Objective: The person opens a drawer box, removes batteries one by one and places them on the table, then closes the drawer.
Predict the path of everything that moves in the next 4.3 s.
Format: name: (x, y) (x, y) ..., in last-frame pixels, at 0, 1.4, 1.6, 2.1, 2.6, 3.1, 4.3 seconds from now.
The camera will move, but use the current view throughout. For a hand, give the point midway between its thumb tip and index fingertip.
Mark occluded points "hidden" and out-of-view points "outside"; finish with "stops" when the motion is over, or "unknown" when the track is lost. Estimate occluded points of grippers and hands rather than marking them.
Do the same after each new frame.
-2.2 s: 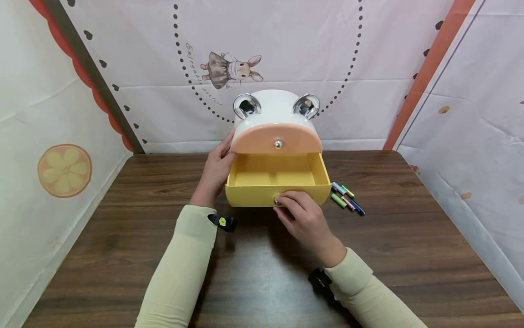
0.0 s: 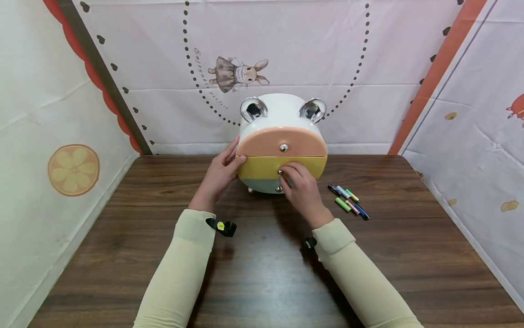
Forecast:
green drawer: (272, 186) (272, 186) (279, 187) (278, 186) (278, 186) (279, 189) (282, 195)
left hand: (239, 145) (238, 147) (238, 147) (238, 148) (236, 148) (238, 150) (239, 162)
right hand: (275, 173) (280, 183) (277, 186) (274, 185) (273, 186) (273, 192) (275, 203)

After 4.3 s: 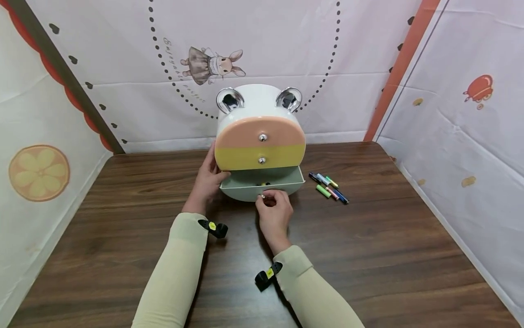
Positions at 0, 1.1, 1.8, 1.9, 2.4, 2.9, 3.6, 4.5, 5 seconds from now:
right hand: (256, 195) (255, 198) (259, 207) (259, 208) (259, 208) (265, 196) (266, 182) (269, 193) (272, 188)

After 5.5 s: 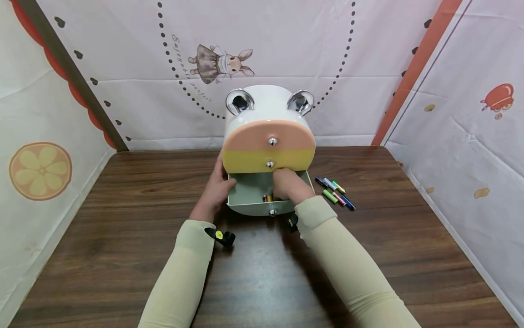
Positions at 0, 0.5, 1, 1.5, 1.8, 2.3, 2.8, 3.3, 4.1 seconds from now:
black battery: (275, 198) (275, 195) (277, 189) (283, 187) (289, 188) (307, 189) (322, 194) (326, 202) (330, 209)
right hand: (276, 188) (279, 189) (279, 193) (286, 192) (288, 192) (307, 193) (321, 196) (324, 203) (329, 208)

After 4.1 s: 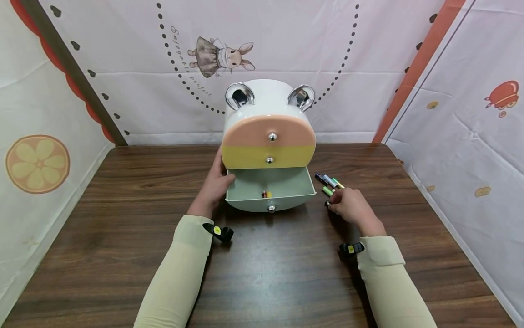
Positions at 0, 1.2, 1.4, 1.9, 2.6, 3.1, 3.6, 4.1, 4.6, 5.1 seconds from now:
right hand: (328, 206) (327, 192) (325, 188) (310, 180) (285, 181) (275, 190) (276, 194) (273, 192) (272, 190) (272, 187)

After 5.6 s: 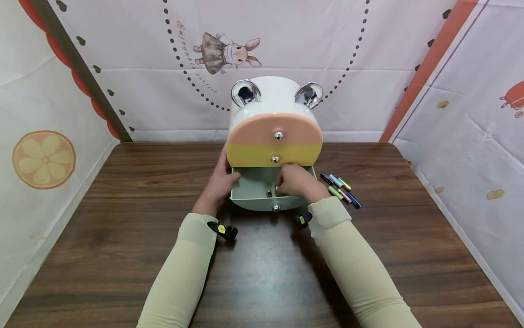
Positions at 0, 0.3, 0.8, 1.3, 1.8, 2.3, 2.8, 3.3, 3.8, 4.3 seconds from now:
yellow battery: (277, 189) (281, 187) (287, 184) (295, 184) (307, 184) (320, 186) (331, 189) (340, 197) (346, 202) (349, 208)
right hand: (282, 187) (279, 189) (281, 184) (288, 182) (298, 179) (310, 180) (321, 186) (332, 192) (338, 198) (342, 205)

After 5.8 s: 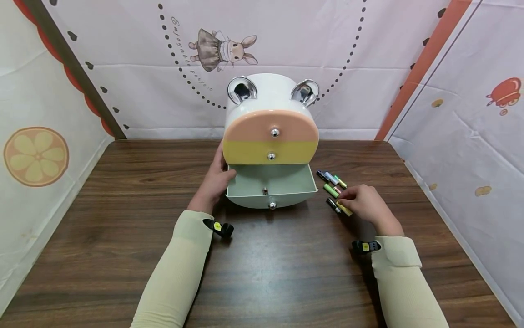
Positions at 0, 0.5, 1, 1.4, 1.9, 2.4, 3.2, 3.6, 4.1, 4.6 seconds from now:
right hand: (337, 202) (331, 194) (327, 189) (319, 185) (311, 180) (298, 177) (278, 181) (272, 182) (266, 190) (266, 194)

